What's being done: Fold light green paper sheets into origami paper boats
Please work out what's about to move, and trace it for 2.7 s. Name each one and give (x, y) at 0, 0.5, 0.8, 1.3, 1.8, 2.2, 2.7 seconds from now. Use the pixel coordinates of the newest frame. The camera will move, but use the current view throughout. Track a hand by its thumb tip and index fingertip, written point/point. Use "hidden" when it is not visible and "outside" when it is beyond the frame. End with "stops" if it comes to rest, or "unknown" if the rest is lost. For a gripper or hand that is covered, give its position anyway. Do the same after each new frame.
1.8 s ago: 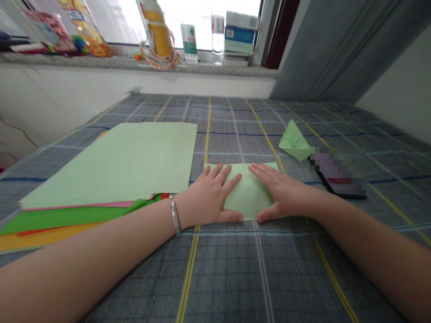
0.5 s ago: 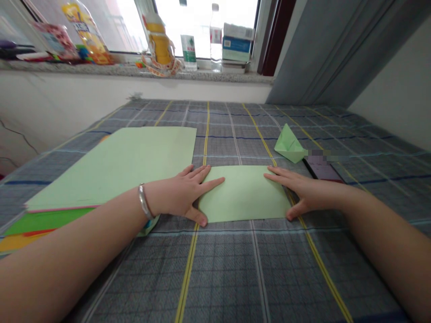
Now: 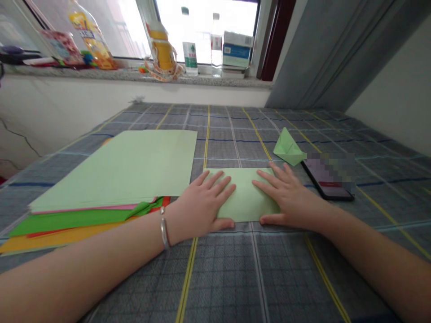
light green folded paper sheet: (244, 195) (239, 176) (239, 173) stops
left hand: (236, 226)/(237, 189) (239, 204)/(239, 200) (240, 197)/(238, 196) (241, 193)/(239, 192) (238, 186)/(234, 185) (238, 187)/(235, 185) (245, 194)/(238, 193)
right hand: (260, 222)/(252, 185) (248, 202)/(250, 202) (249, 192)/(251, 194) (252, 187)/(251, 190) (280, 182)/(277, 184) (271, 188)/(271, 181) (246, 195)/(251, 196)

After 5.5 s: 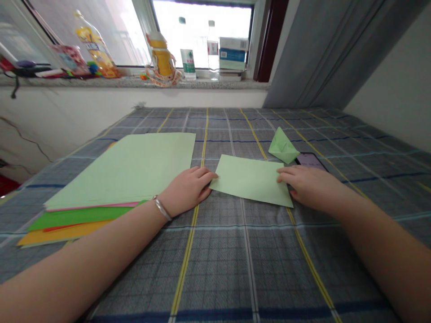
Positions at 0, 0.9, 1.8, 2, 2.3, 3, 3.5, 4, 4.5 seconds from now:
light green folded paper sheet: (251, 179) (250, 175) (251, 186) (251, 187) (249, 189) (245, 188) (241, 179) (241, 182) (242, 186)
left hand: (210, 186)/(216, 179) (239, 178)/(230, 152) (241, 182)/(238, 195) (240, 181)/(237, 195) (240, 182)/(240, 194) (236, 176)/(226, 193) (217, 163)/(222, 171) (219, 167)/(222, 165) (218, 173)/(219, 177)

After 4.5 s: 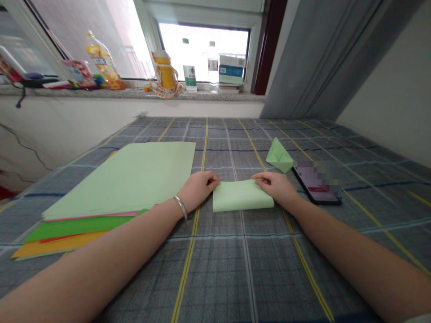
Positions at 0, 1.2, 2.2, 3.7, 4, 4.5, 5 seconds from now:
left hand: (218, 182)/(219, 186) (237, 204)/(230, 192) (239, 213)/(234, 188) (218, 223)/(226, 186) (216, 222)/(224, 186) (217, 207)/(216, 165) (218, 186)/(217, 164)
right hand: (257, 182)/(252, 180) (248, 196)/(247, 182) (237, 215)/(233, 186) (264, 216)/(253, 181) (267, 216)/(254, 181) (262, 212)/(255, 177) (259, 191)/(255, 178)

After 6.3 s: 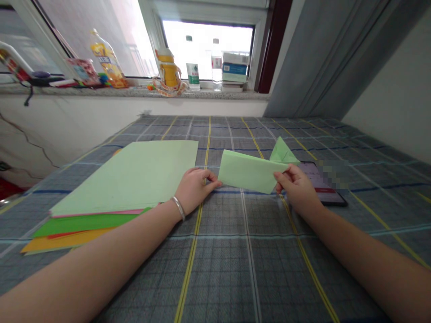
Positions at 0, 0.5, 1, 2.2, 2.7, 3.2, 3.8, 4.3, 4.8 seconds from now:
light green folded paper sheet: (251, 172) (245, 179) (247, 176) (248, 170) (252, 171) (253, 191) (252, 192) (256, 197) (256, 190)
left hand: (220, 182)/(214, 184) (226, 194)/(226, 189) (228, 204)/(227, 200) (225, 185)/(220, 194) (224, 188)/(218, 194) (225, 191)/(239, 186) (221, 196)/(239, 187) (225, 200)/(239, 191) (228, 195)/(230, 194)
right hand: (275, 172)/(278, 174) (267, 176)/(271, 179) (268, 175)/(275, 178) (257, 192)/(253, 187) (263, 192)/(269, 196) (266, 184)/(263, 166) (268, 176)/(269, 161) (277, 167)/(268, 166) (284, 162)/(271, 167)

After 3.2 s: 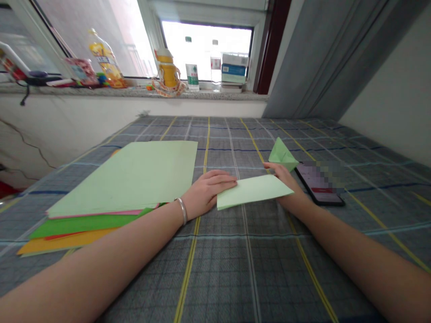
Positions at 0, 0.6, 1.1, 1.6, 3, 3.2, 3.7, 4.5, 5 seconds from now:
light green folded paper sheet: (253, 191) (252, 192) (255, 198) (256, 190) (241, 182) stops
left hand: (224, 191)/(239, 186) (220, 197)/(238, 187) (224, 201)/(238, 191) (228, 195)/(229, 194) (220, 189)/(224, 186) (221, 191)/(223, 190) (225, 197)/(230, 193) (223, 192)/(229, 186) (223, 193)/(226, 192)
right hand: (265, 184)/(262, 167) (267, 176)/(268, 162) (276, 167)/(267, 166) (283, 163)/(270, 167) (267, 215)/(243, 204) (259, 211)/(246, 207) (253, 187)/(256, 195) (254, 192)/(252, 192) (247, 210)/(254, 212)

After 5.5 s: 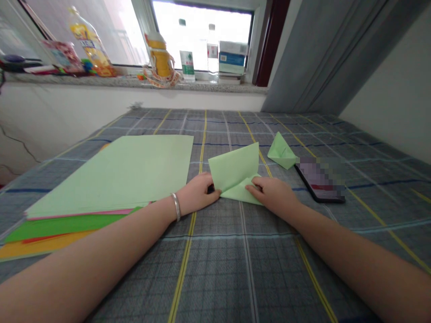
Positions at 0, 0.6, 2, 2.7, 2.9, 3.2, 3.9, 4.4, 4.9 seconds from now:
left hand: (221, 192)/(223, 193) (228, 190)/(227, 185) (216, 197)/(219, 196) (217, 196)/(223, 192) (215, 195)/(222, 192) (222, 194)/(227, 188) (222, 195)/(226, 191) (218, 196)/(225, 188) (217, 189)/(228, 181)
right hand: (248, 186)/(258, 195) (249, 186)/(258, 193) (243, 203)/(234, 199) (245, 194)/(241, 180) (244, 195)/(240, 183) (244, 193)/(242, 181) (246, 191)/(239, 193) stops

